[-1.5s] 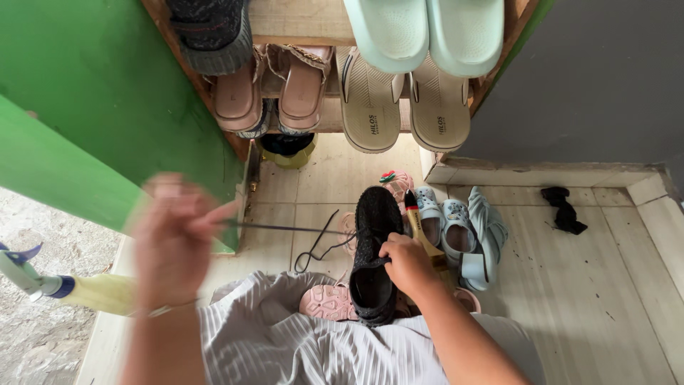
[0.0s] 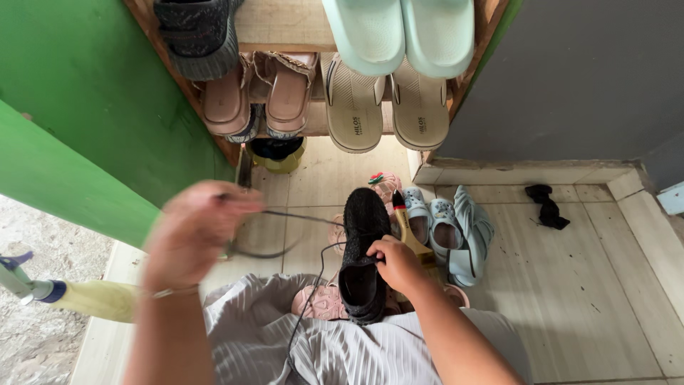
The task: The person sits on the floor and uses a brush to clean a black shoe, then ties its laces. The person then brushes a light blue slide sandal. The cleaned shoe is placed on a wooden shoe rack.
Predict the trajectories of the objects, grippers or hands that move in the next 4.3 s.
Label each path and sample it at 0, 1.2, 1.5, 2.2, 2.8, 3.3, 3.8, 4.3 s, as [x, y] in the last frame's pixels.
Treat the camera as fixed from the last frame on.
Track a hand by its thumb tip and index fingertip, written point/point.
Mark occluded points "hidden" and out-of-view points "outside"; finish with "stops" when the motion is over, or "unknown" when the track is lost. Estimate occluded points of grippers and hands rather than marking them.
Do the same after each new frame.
black shoelace: [310, 219] [368, 239] stops
left hand: [203, 199]/[228, 198] [368, 240]/[367, 238] [366, 238]/[364, 237] [368, 235]/[367, 237] [368, 241]/[369, 237] stops
right hand: [380, 263]/[372, 255] [377, 244]/[381, 243] [379, 242]/[384, 241] [378, 241]/[384, 241] [377, 242]/[383, 242] [379, 246]/[380, 240] [376, 246]/[375, 242] [373, 243]/[376, 240]

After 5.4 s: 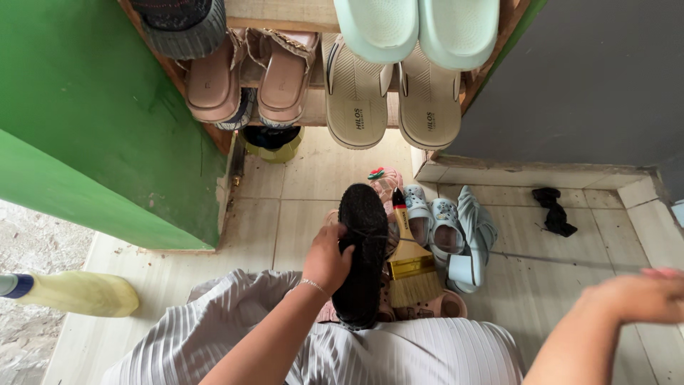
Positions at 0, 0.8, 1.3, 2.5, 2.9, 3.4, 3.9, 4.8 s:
black shoelace: [470, 251] [364, 235] [376, 234] [359, 239] [353, 243] [330, 228] [327, 251] [327, 251]
left hand: [351, 245]/[342, 227] [335, 238]/[333, 236] [353, 261]/[342, 239] [345, 251]/[343, 243] [346, 246]/[345, 243] [304, 208]/[304, 205] [62, 236]/[95, 216] [330, 259]/[329, 239]
right hand: [680, 276]/[671, 266] [383, 246]/[385, 245] [400, 230]/[402, 223] [359, 242]/[360, 242] [356, 244]/[357, 242] [353, 261]/[360, 252] [366, 263]/[377, 235] [365, 261]/[376, 250]

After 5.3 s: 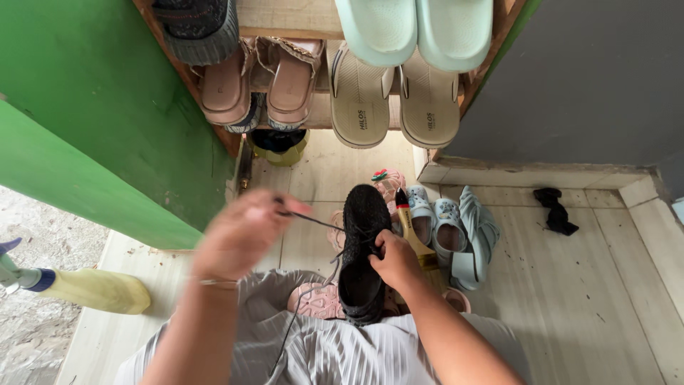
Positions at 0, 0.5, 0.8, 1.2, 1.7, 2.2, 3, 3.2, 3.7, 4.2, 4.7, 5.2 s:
black shoelace: [321, 222] [266, 232] [335, 236] [371, 235] [374, 235] [376, 240] [375, 237] [375, 234] [378, 235] [374, 229] [372, 227] [367, 224]
left hand: [260, 205]/[268, 218] [88, 181]/[85, 168] [333, 218]/[339, 211] [366, 241]/[365, 241] [370, 241]/[369, 242] [372, 242]/[372, 241] [369, 239]/[366, 239] [372, 238]/[370, 237] [374, 240]/[375, 238] [367, 235]/[365, 231] [364, 251]/[374, 240] [359, 253]/[372, 240]
right hand: [371, 257]/[380, 246] [369, 248]/[376, 243] [379, 244]/[379, 238] [382, 247]/[380, 242] [380, 247]/[378, 238] [377, 251]/[379, 237] [384, 254]/[387, 239] [382, 256]/[387, 241] [384, 257]/[386, 246] [389, 247]/[387, 232] [391, 243]/[394, 231] [387, 240]/[384, 226]

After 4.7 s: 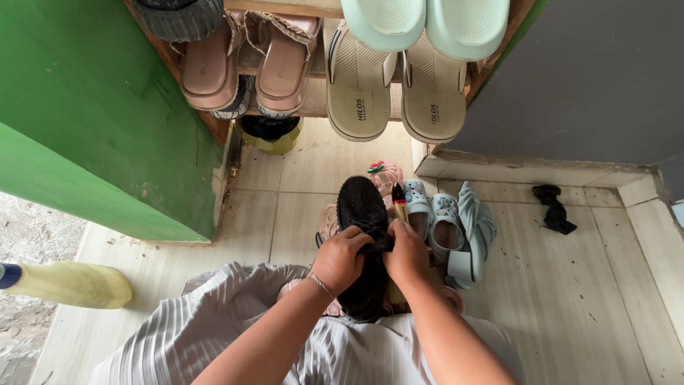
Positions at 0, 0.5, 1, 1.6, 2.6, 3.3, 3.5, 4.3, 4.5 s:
black shoelace: [369, 228] [363, 225] [365, 225] [368, 226] [372, 230] [375, 225] [398, 225] [376, 235] [377, 235]
left hand: [359, 253]/[370, 242] [354, 255]/[368, 242] [355, 234]/[360, 233] [359, 231]/[364, 227] [362, 233]/[367, 229] [366, 239]/[365, 211] [361, 244]/[347, 202] [340, 242]/[335, 241] [338, 245]/[336, 244]
right hand: [388, 244]/[392, 232] [383, 240]/[381, 226] [383, 242]/[382, 230] [384, 247]/[382, 230] [381, 251]/[377, 230] [393, 221]/[391, 222] [486, 205]/[489, 212] [417, 242]/[422, 243] [426, 249]/[430, 249]

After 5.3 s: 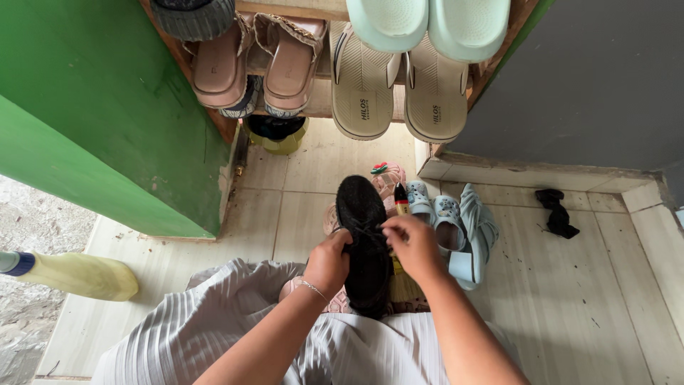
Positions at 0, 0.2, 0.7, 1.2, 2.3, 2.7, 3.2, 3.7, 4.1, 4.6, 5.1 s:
black shoelace: [374, 229] [366, 241] [358, 242] [356, 240] [352, 241] [331, 227] [333, 248] [345, 240] [305, 218] [295, 242] [371, 238]
left hand: [343, 252]/[350, 238] [340, 250]/[345, 238] [347, 249]/[348, 239] [345, 242]/[350, 240] [352, 246]/[351, 240] [270, 180]/[278, 178] [235, 316]/[272, 302] [346, 243]/[338, 242] [169, 199]/[185, 195] [202, 198]/[211, 166] [360, 243]/[364, 232]
right hand: [387, 232]/[386, 226] [373, 244]/[373, 241] [365, 240]/[367, 241] [362, 241]/[363, 242] [355, 249]/[367, 239] [376, 269]/[388, 227] [380, 270]/[385, 236] [380, 269]/[385, 240] [377, 266]/[382, 242] [373, 254]/[382, 251] [381, 252]/[383, 248]

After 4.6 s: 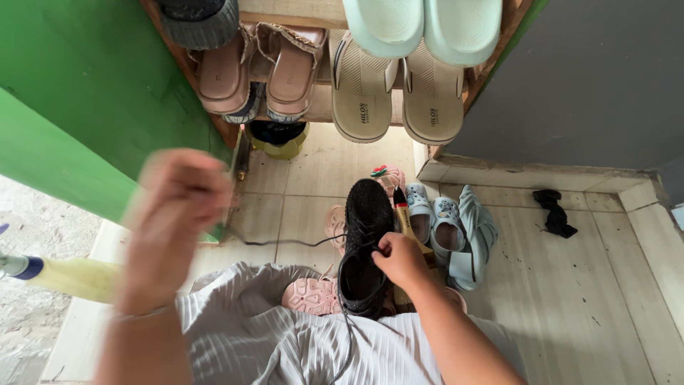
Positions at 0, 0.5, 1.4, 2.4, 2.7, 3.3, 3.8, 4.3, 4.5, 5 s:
black shoelace: [294, 242] [369, 237] [377, 241] [374, 247] [378, 246] [375, 240] [375, 240] [371, 242] stops
left hand: [204, 201]/[211, 170] [359, 243]/[362, 231] [372, 245]/[371, 247] [369, 248]/[371, 243] [372, 250]/[374, 243] [371, 248]/[370, 236] [366, 250]/[371, 241] [368, 246]/[368, 241] [363, 247]/[364, 239] [362, 246]/[363, 242]
right hand: [372, 254]/[381, 250] [380, 251]/[382, 248] [379, 252]/[380, 246] [377, 256]/[378, 244] [377, 256]/[381, 245] [384, 244]/[378, 240] [377, 254]/[375, 246] stops

